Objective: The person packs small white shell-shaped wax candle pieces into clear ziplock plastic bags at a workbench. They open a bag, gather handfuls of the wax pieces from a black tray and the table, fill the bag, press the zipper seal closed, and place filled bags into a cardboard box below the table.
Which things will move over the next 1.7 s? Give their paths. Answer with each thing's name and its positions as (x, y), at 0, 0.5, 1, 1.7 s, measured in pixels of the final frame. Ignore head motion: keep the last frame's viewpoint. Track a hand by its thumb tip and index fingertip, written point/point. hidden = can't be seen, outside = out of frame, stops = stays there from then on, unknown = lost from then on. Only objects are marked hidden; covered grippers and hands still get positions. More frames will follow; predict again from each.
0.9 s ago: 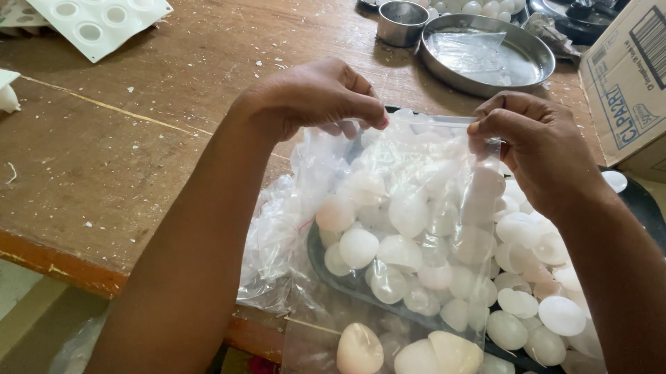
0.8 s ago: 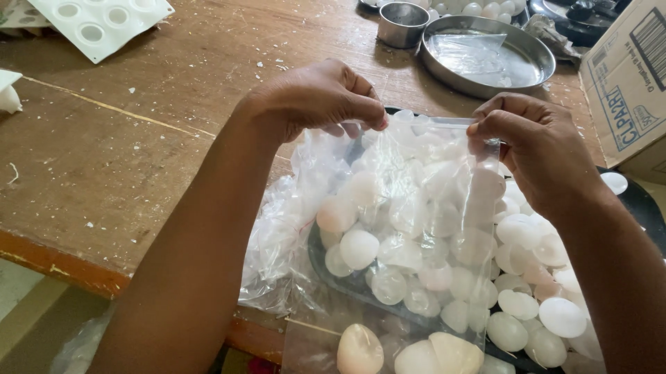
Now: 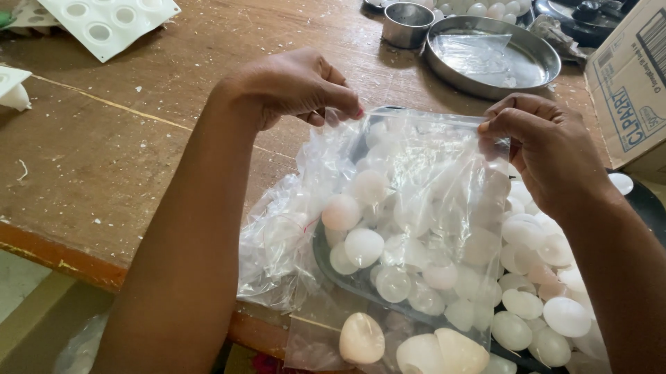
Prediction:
clear ziplock bag with a few wax shells: (401, 244) (392, 245) (391, 247) (389, 254)
left hand: (361, 114)/(352, 114) (359, 107)/(355, 108) (375, 116)/(372, 114) (424, 122)/(402, 120)
right hand: (489, 122)/(485, 125) (483, 123)/(478, 129) (484, 122)/(480, 131) (479, 117)/(466, 138)

